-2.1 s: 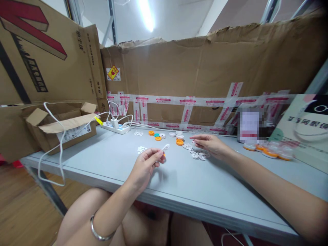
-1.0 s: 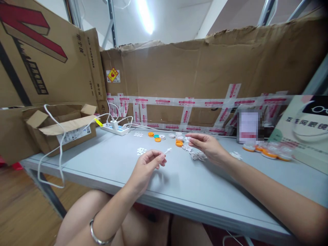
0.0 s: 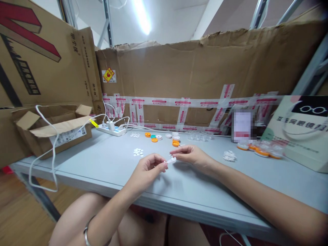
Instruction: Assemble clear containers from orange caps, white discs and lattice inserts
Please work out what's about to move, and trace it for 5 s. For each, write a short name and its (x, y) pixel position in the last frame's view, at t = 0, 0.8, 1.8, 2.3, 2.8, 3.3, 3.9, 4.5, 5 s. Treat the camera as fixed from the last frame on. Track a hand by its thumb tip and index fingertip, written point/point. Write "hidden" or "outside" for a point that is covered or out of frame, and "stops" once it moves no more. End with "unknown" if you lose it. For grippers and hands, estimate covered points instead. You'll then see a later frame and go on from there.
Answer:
white plastic insert stem: (170, 161) (171, 163) (168, 164) (167, 163) (167, 162) (165, 162) (166, 155) (169, 152) (164, 157)
white lattice insert: (173, 160) (174, 161) (170, 164) (170, 163) (170, 162) (167, 162) (168, 155) (170, 153) (165, 157)
orange cap with white base: (157, 157) (157, 157) (157, 157) (157, 157) (157, 157) (157, 157) (157, 159) (158, 160) (164, 163)
left hand: (170, 163)/(167, 166) (171, 164)/(167, 166) (164, 165)/(166, 168) (164, 164)/(165, 167) (164, 164)/(164, 167) (164, 163)/(163, 167) (162, 159)/(162, 160) (161, 163)/(161, 155) (167, 168)/(165, 154)
right hand: (172, 156)/(170, 154) (173, 168)/(171, 166) (172, 167)/(167, 163) (173, 167)/(167, 164) (173, 170)/(167, 163) (173, 166)/(166, 166) (174, 158)/(166, 153) (171, 151)/(166, 149) (165, 158)/(164, 158)

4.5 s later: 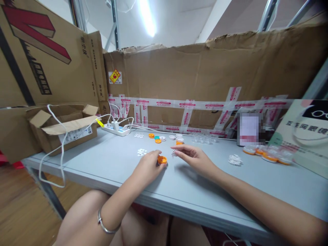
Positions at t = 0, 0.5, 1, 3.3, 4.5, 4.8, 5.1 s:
white plastic insert stem: (174, 153) (169, 158) (167, 159) (193, 132) (188, 143) stops
white lattice insert: (174, 154) (169, 158) (168, 159) (193, 131) (188, 142) stops
orange cap with white base: (162, 161) (168, 164) (168, 165) (193, 138) (188, 150) stops
left hand: (165, 164)/(165, 156) (171, 169)/(169, 155) (171, 168)/(170, 156) unknown
right hand: (175, 152)/(170, 150) (170, 159)/(168, 159) (169, 162)/(168, 162) (191, 139)/(191, 134) (184, 155)/(185, 145) (184, 154)/(185, 146) (185, 154)/(182, 146)

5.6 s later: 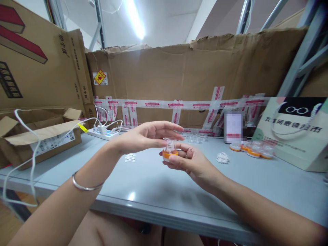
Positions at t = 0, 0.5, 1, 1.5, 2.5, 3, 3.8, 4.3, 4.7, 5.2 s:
white plastic insert stem: (170, 146) (171, 145) (171, 145) (171, 144) (170, 143) (171, 141) (160, 141) (150, 142) (154, 143) (153, 145)
white lattice insert: (170, 146) (171, 145) (171, 144) (171, 143) (170, 141) (171, 140) (159, 140) (150, 141) (154, 142) (153, 143)
orange cap with white base: (170, 155) (171, 153) (171, 153) (172, 152) (171, 153) (171, 151) (164, 150) (154, 149) (157, 150) (156, 152)
clear plastic container: (170, 145) (171, 144) (170, 143) (170, 143) (170, 141) (171, 139) (159, 140) (150, 140) (154, 141) (153, 143)
left hand: (175, 146)/(184, 132) (174, 143)/(178, 130) (175, 144)/(172, 129) (171, 156)/(171, 150) (169, 153)/(175, 147) (171, 152)/(177, 151) (168, 149)/(169, 150) (156, 149)/(157, 149) (156, 153)/(159, 147) (157, 153)/(160, 150)
right hand: (168, 158)/(167, 148) (168, 157)/(172, 141) (169, 155)/(174, 141) (170, 156)/(176, 137) (172, 154)/(162, 151) (175, 152)/(162, 152) (169, 144)/(154, 145) (161, 144)/(148, 149) (157, 151)/(154, 156) (154, 154)/(156, 152)

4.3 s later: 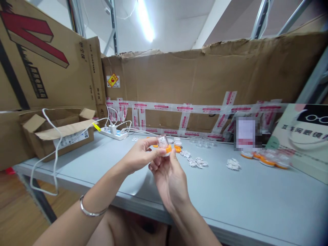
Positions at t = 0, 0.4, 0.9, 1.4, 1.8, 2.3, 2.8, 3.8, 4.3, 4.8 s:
white plastic insert stem: (163, 143) (167, 145) (167, 146) (165, 147) (164, 147) (163, 147) (166, 150) (167, 146) stops
white lattice insert: (163, 142) (167, 143) (167, 145) (165, 146) (164, 146) (163, 146) (166, 149) (167, 145) stops
orange cap with white base: (167, 150) (170, 151) (169, 153) (167, 155) (166, 155) (166, 154) (168, 158) (170, 152) (169, 153) (170, 157)
clear plastic container: (163, 141) (167, 143) (167, 144) (165, 145) (164, 145) (163, 145) (166, 149) (166, 144) stops
left hand: (170, 150)/(169, 150) (169, 154)/(171, 149) (170, 154)/(173, 151) (173, 156)/(168, 160) (171, 155)/(169, 157) (169, 154)/(167, 156) (170, 158)/(170, 158) (169, 154)/(173, 148) (169, 156)/(173, 151) (169, 156)/(173, 156)
right hand: (174, 145)/(161, 150) (171, 152)/(167, 156) (168, 154)/(169, 153) (174, 151)/(164, 152) (171, 149)/(162, 153) (169, 148)/(160, 156) (168, 153)/(164, 162) (168, 153)/(169, 148) (171, 153)/(174, 154) (173, 151)/(166, 150)

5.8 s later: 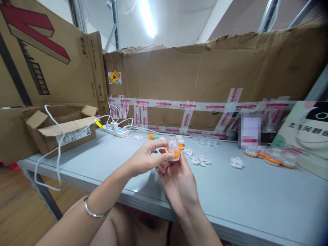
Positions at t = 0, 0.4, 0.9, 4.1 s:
white plastic insert stem: (173, 146) (175, 155) (175, 155) hidden
white lattice insert: (173, 145) (176, 155) (175, 154) hidden
clear plastic container: (173, 145) (176, 155) (176, 153) hidden
left hand: (177, 156)/(178, 155) (175, 161)/(181, 154) (177, 154)/(176, 151) (162, 150)/(160, 151)
right hand: (178, 147)/(170, 149) (181, 145)/(171, 149) (169, 163)/(166, 158) unknown

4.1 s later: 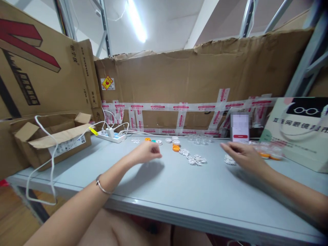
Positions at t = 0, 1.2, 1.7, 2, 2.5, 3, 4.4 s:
orange cap: (155, 150) (170, 163) (170, 170) (164, 165) stops
left hand: (159, 154)/(157, 155) (167, 162)/(168, 166) (154, 154)/(156, 152) (124, 147)/(125, 148) (126, 154)/(128, 155) (130, 150)/(127, 153) (165, 159)/(168, 161)

